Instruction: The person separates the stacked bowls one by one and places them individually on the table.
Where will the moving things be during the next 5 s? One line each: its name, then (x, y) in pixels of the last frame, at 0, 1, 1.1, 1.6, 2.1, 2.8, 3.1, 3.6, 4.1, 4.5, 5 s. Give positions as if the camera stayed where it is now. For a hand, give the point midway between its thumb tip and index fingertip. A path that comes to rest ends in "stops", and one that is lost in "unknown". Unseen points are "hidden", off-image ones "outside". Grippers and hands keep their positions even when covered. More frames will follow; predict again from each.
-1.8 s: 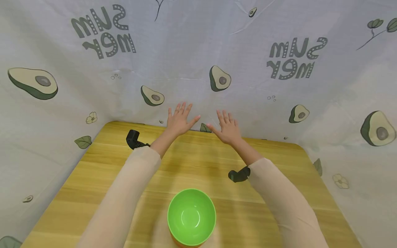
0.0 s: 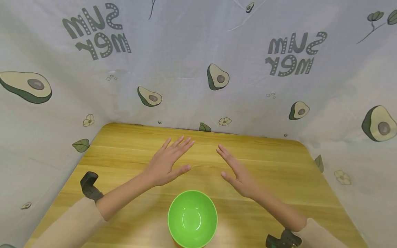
left hand: (199, 156) (192, 209) (192, 211) (192, 217) (191, 220) stops
right hand: (226, 162) (213, 204) (213, 207) (210, 215) (206, 219) (205, 220) stops

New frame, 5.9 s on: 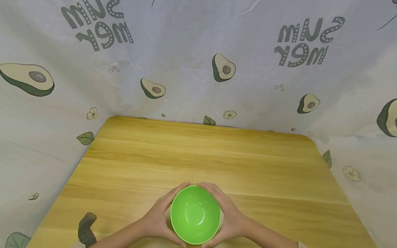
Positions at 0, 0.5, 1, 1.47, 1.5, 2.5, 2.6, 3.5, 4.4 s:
green plastic bowl: (195, 214) (200, 201) (201, 185) (201, 175) (201, 174) (182, 142) (179, 138) (170, 128) (165, 129)
right hand: (207, 216) (214, 203) (215, 186) (215, 176) (215, 175) (194, 143) (190, 139) (181, 127) (175, 129)

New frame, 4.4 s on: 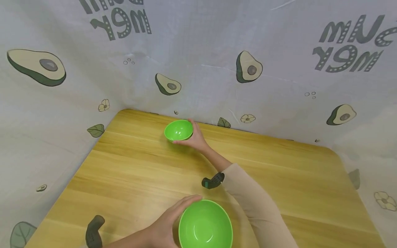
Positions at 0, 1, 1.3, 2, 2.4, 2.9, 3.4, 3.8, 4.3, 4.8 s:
right hand: (189, 130) (189, 130) (190, 131) (193, 134) (198, 133) (204, 144) (227, 170) (238, 188) (224, 218) (223, 229)

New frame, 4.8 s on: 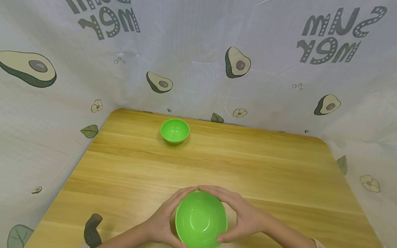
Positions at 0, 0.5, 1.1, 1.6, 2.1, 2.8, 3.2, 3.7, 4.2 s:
green plastic bowl: (201, 220) (202, 220) (201, 220) (202, 220) (203, 219) (213, 185) (216, 181) (216, 173) (217, 158)
right hand: (217, 216) (213, 221) (211, 221) (214, 221) (216, 220) (227, 187) (229, 183) (228, 175) (228, 160)

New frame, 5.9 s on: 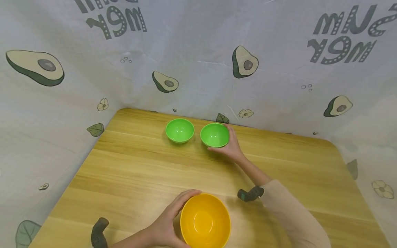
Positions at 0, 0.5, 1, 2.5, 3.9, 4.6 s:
right hand: (224, 136) (224, 136) (225, 137) (236, 142) (228, 209) (224, 223)

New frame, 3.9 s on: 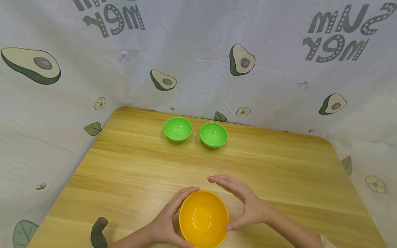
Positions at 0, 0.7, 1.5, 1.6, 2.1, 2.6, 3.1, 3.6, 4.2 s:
yellow plastic bowl: (204, 219) (204, 219) (206, 221) (207, 220) (207, 220) (209, 220) (210, 219) (216, 210) (234, 178)
right hand: (226, 205) (223, 219) (221, 224) (220, 223) (221, 223) (223, 224) (225, 222) (231, 214) (246, 181)

